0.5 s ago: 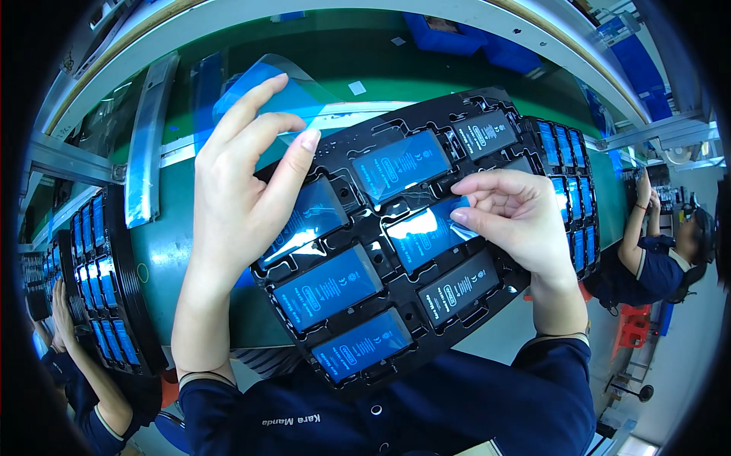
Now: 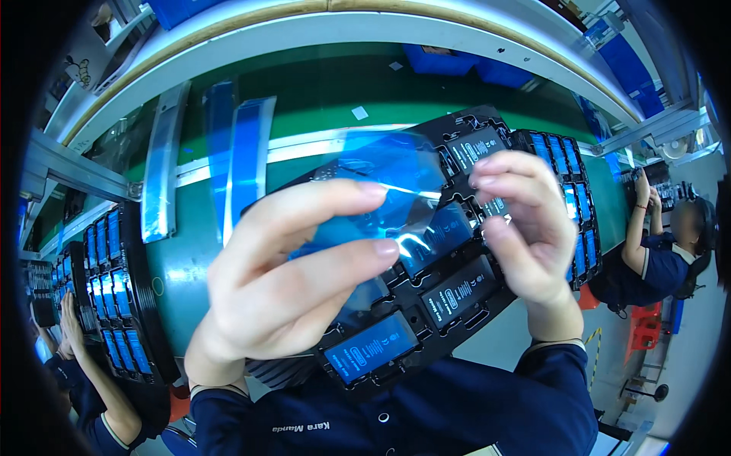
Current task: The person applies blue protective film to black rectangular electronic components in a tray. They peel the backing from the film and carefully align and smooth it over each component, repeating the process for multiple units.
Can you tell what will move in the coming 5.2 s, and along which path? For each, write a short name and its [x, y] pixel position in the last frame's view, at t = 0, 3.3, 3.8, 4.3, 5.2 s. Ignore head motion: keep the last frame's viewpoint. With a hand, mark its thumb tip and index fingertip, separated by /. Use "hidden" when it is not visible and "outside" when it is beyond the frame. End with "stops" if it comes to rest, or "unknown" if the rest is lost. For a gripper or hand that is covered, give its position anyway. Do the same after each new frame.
clear film backing strip: [371, 194] [358, 375] [358, 375] [358, 375] [379, 172]

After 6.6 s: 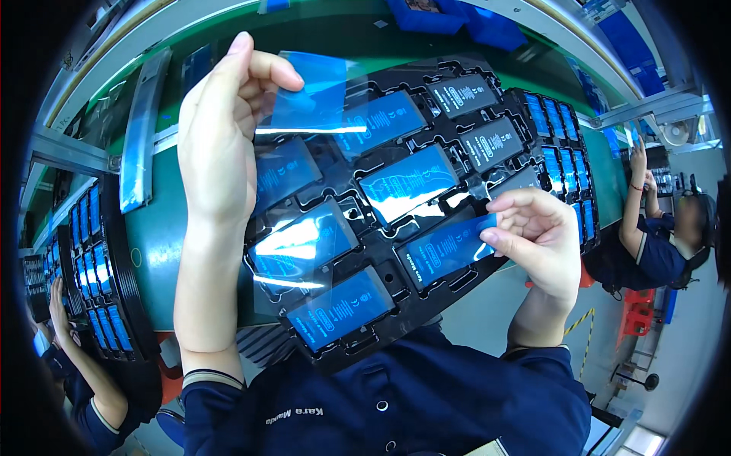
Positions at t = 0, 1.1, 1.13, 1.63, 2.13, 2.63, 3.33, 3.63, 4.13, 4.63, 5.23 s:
clear film backing strip: [303, 171] [312, 176] [312, 175] [319, 176] [385, 189] [399, 183] [387, 154] [389, 151] [393, 155] [393, 168] [392, 240]
blue protective film: hidden hidden hidden hidden [414, 141] [450, 122] [460, 102] [458, 103] [458, 102] [458, 104] [458, 96]
left hand: [232, 43]/[289, 78] [253, 47]/[300, 92] [253, 47]/[300, 92] [309, 78]/[319, 93] [388, 188]/[404, 85] [374, 170]/[341, 157] [287, 78]/[321, 148] [302, 87]/[321, 148] [329, 103]/[333, 152] [350, 149]/[339, 156] [369, 181]/[396, 120]
right hand: [486, 238]/[489, 207] [478, 241]/[480, 215] [478, 241]/[480, 215] [476, 240]/[477, 210] [434, 163]/[416, 110] [495, 110]/[487, 88] [492, 83]/[491, 65] [490, 85]/[490, 70] [489, 85]/[489, 71] [481, 94]/[484, 72] [430, 165]/[410, 87]

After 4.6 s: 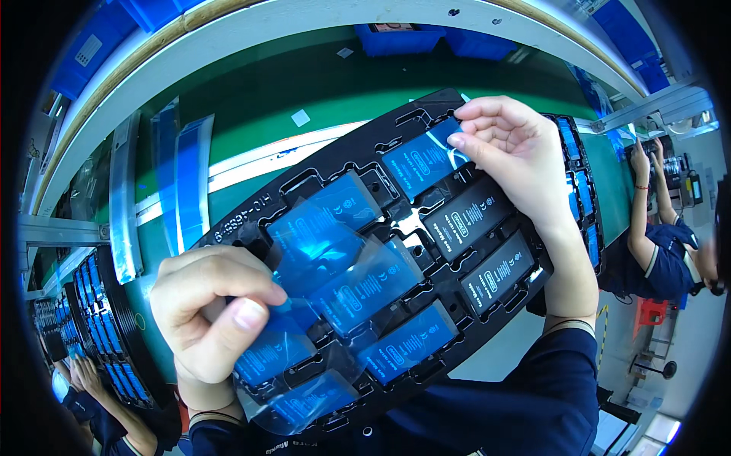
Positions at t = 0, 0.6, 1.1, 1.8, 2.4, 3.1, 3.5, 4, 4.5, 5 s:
clear film backing strip: [320, 313] [331, 375] [314, 388] [271, 337] [286, 356] [291, 354] [292, 354] [291, 355] [291, 453] [221, 383]
blue protective film: hidden [322, 299] [332, 298] [374, 431] [462, 210] [464, 217] [466, 216] [463, 218] stops
left hand: [268, 310]/[270, 293] [308, 308]/[320, 251] [316, 303]/[327, 279] [256, 259]/[263, 268] [256, 263]/[262, 273] [248, 265]/[256, 274] [248, 267]/[256, 273] [248, 269]/[256, 278] [193, 438]/[201, 435] [214, 404]/[217, 403]
right hand: [453, 143]/[456, 113] [369, 291]/[329, 207] [377, 291]/[352, 277] [457, 440]/[442, 425] [493, 186]/[492, 156] [495, 195]/[491, 166] [494, 194]/[490, 165] [490, 197]/[488, 168] [493, 191]/[490, 146] [501, 155]/[498, 126]

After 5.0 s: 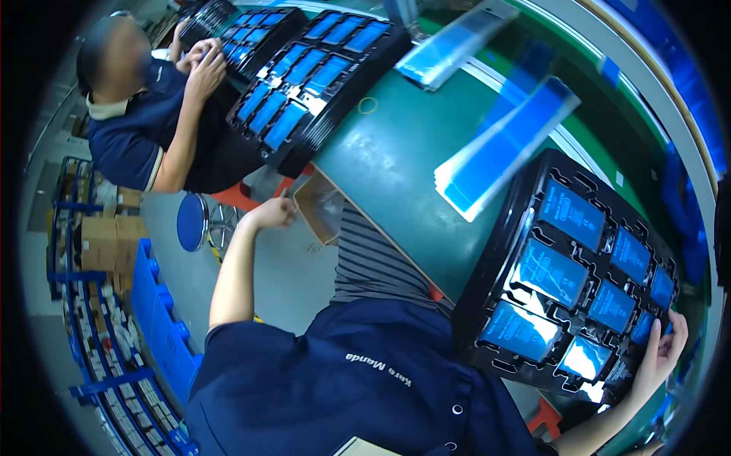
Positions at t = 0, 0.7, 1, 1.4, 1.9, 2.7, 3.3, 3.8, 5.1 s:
clear film backing strip: hidden hidden [514, 148] [517, 143] [511, 139] [554, 233] [539, 243] [527, 252] [515, 252]
blue protective film: hidden hidden hidden hidden hidden [573, 341] [570, 342] [634, 378] [624, 369]
left hand: [292, 214]/[293, 216] [305, 189]/[307, 190] [323, 229]/[320, 226] [481, 177]/[499, 153] [481, 169]/[492, 150] [543, 362]/[564, 324] [519, 372]/[538, 328] [576, 359]/[542, 309] [576, 329]/[534, 302]
right hand: [660, 326]/[672, 313] [662, 327]/[673, 315] [661, 330]/[671, 320] [660, 331]/[670, 320] [656, 329]/[669, 318] [567, 354]/[587, 346] [568, 372]/[584, 364] [640, 396]/[650, 389] [629, 378]/[638, 367]

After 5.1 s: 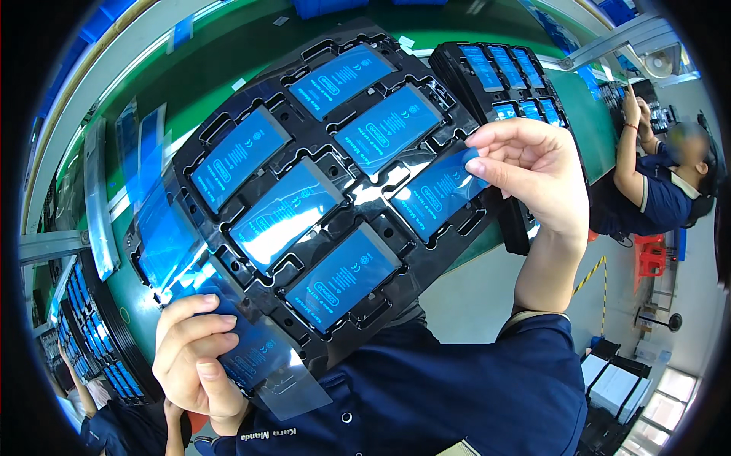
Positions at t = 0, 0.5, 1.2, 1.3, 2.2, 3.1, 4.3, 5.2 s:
black plastic tray of batteries: [299, 207] [299, 207] [295, 217] [292, 206] [530, 120] [525, 113] [526, 134] [526, 134]
clear film backing strip: [217, 296] [216, 299] [178, 244] [179, 242] [177, 286] [188, 301] [184, 443] [259, 435]
blue protective film: [437, 190] [433, 193] [588, 178] [588, 178] [588, 178] [588, 178] hidden hidden
left hand: [213, 362]/[227, 339] [219, 359]/[230, 340] [162, 381]/[170, 301] [164, 382]/[170, 300] [164, 378]/[172, 319] [167, 374]/[172, 352] outside [280, 443]/[249, 427]
right hand: [476, 168]/[471, 142] [469, 174]/[461, 143] [504, 135]/[489, 98] [529, 143]/[509, 89] [585, 224]/[585, 211] [502, 192]/[528, 158] [487, 164]/[479, 131] outside/[274, 422]

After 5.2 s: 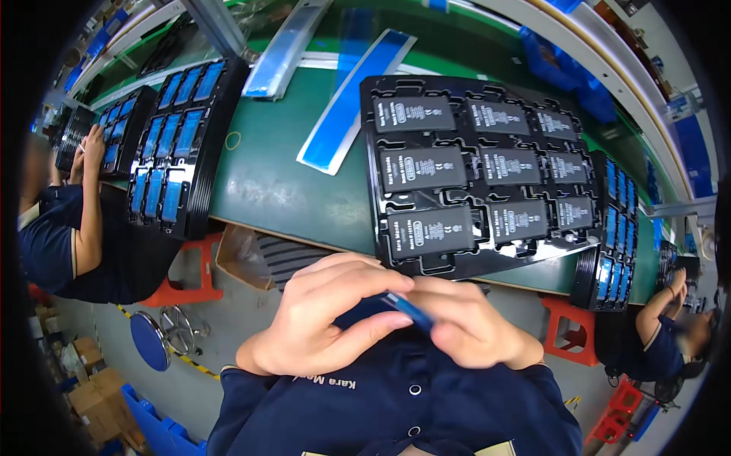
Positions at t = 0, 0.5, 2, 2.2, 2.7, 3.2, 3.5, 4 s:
clear film backing strip: [383, 306] [361, 297] [311, 223] [314, 221] [424, 298] [432, 310] [466, 274] [502, 302]
blue protective film: [409, 309] [386, 297] [433, 242] [431, 235] [425, 234] stops
blue protective film: hidden hidden hidden hidden hidden [429, 306] [479, 265] [571, 285]
left hand: [402, 323]/[400, 283] [392, 347]/[363, 283] [377, 309]/[374, 287] [380, 306]/[371, 287] [399, 319]/[390, 300] [408, 286]/[423, 278] [457, 288]/[475, 225] [471, 328]/[483, 280]
right hand: [423, 343]/[399, 303] [437, 288]/[429, 275] [464, 230]/[470, 205] [464, 229]/[470, 204] [456, 319]/[460, 264] [486, 323]/[479, 284] [474, 277]/[480, 244] [605, 268]/[604, 252]

